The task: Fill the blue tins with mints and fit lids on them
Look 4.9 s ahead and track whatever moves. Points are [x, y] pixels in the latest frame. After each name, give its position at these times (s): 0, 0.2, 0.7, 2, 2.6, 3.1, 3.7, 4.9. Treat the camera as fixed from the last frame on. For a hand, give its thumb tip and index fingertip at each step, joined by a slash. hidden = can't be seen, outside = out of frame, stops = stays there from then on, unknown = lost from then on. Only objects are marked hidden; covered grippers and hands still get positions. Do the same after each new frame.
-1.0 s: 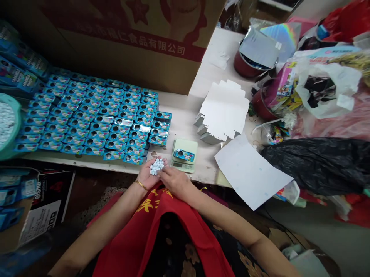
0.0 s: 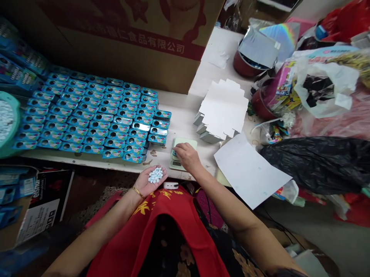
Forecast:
blue mint tin: [176, 154] [176, 154] [176, 154] [176, 154] [176, 154] [176, 154] [176, 154] [164, 155]
handful of white mints: [156, 175] [155, 175] [155, 180] [159, 172] [153, 182] [156, 180] [155, 179] [82, 169]
left hand: [157, 168]/[159, 166] [156, 168]/[159, 166] [160, 171]/[162, 170] [160, 165]/[163, 164] [158, 173]/[161, 172] [160, 172]/[163, 170] [159, 172]/[162, 169] [86, 160]/[84, 158]
right hand: [177, 152]/[173, 150] [181, 155]/[177, 153] [159, 185]/[159, 183] [180, 156]/[177, 155] [162, 185]/[160, 182] [163, 184]/[162, 182] [163, 184]/[164, 183] [171, 160]/[167, 150]

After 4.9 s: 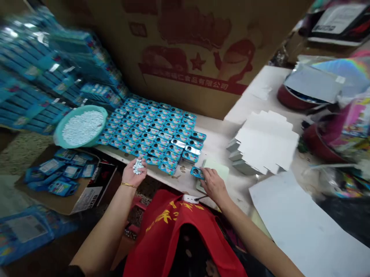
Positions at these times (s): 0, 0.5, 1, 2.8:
blue mint tin: [198, 173] [187, 164] stops
teal basket of mints: [82, 127] [82, 127] [82, 127] [179, 238]
left hand: [142, 160]/[142, 159] [72, 126]/[75, 126] unknown
right hand: [205, 179]/[202, 169] [188, 180]/[191, 169] [126, 165]/[125, 164] outside

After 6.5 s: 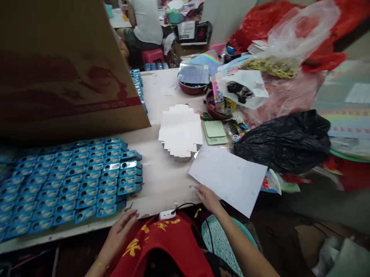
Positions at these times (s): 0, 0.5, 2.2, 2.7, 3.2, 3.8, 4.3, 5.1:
steel bowl of blue lids: hidden hidden hidden hidden [173, 272] [167, 200] stops
left hand: [137, 217]/[138, 211] [143, 224]/[147, 218] unknown
right hand: [200, 194]/[196, 188] [176, 227]/[174, 225] unknown

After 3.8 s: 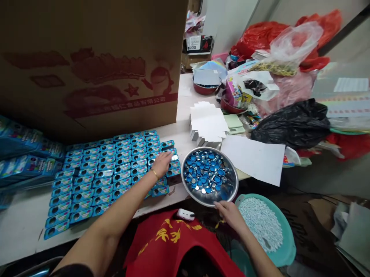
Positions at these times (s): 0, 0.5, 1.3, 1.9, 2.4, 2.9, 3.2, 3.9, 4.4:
handful of blue lids: hidden hidden [181, 172] [162, 176] [145, 173] [154, 176] [147, 177] [153, 174] [146, 176]
left hand: [170, 162]/[175, 157] [172, 161]/[173, 157] [182, 164]/[184, 165] [161, 165]/[164, 167] [144, 165]/[148, 167] [153, 165]/[156, 166] [146, 167]/[149, 168] [151, 163]/[152, 165] [144, 167]/[146, 168]
right hand: [215, 199]/[215, 208] [202, 178]/[200, 168] [184, 166]/[180, 168] [168, 144]/[167, 144] [164, 147]/[164, 141] [156, 167]/[156, 166] [167, 152]/[167, 150] [153, 168]/[151, 168] [167, 160]/[168, 154]

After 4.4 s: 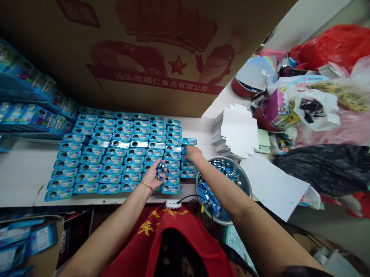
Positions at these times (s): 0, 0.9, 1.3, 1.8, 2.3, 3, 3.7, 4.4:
handful of blue lids: [162, 170] [160, 171] [164, 173] [169, 178] [164, 176] [164, 176] [141, 167] [139, 178]
left hand: [161, 159]/[164, 161] [160, 163]/[162, 164] [163, 166]/[166, 166] [169, 171]/[171, 170] [167, 169]/[168, 169] [165, 163]/[167, 162] [142, 157]/[146, 157] [140, 169]/[145, 168]
right hand: [184, 158]/[187, 151] [186, 171]/[186, 167] [184, 173]/[186, 165] [173, 176]/[171, 172] [188, 164]/[186, 163] [164, 168]/[164, 167] [170, 121]/[170, 119] [169, 124]/[170, 118]

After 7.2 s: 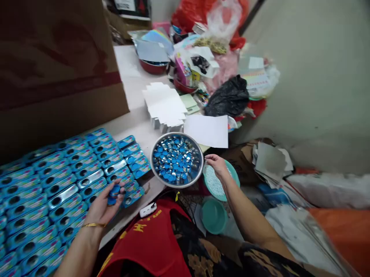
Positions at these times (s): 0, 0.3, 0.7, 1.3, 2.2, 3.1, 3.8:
handful of blue lids: [114, 194] [127, 188] [117, 207] [98, 198] [68, 207] [75, 209] [78, 215]
left hand: [117, 185]/[120, 180] [131, 180]/[134, 175] [125, 192]/[124, 181] [103, 188]/[106, 180] [65, 196]/[68, 187] [58, 199]/[75, 188] [61, 201]/[76, 192]
right hand: [207, 160]/[206, 159] [225, 165]/[223, 163] [121, 198]/[115, 197] [105, 191]/[99, 191] [90, 153]/[87, 147] unknown

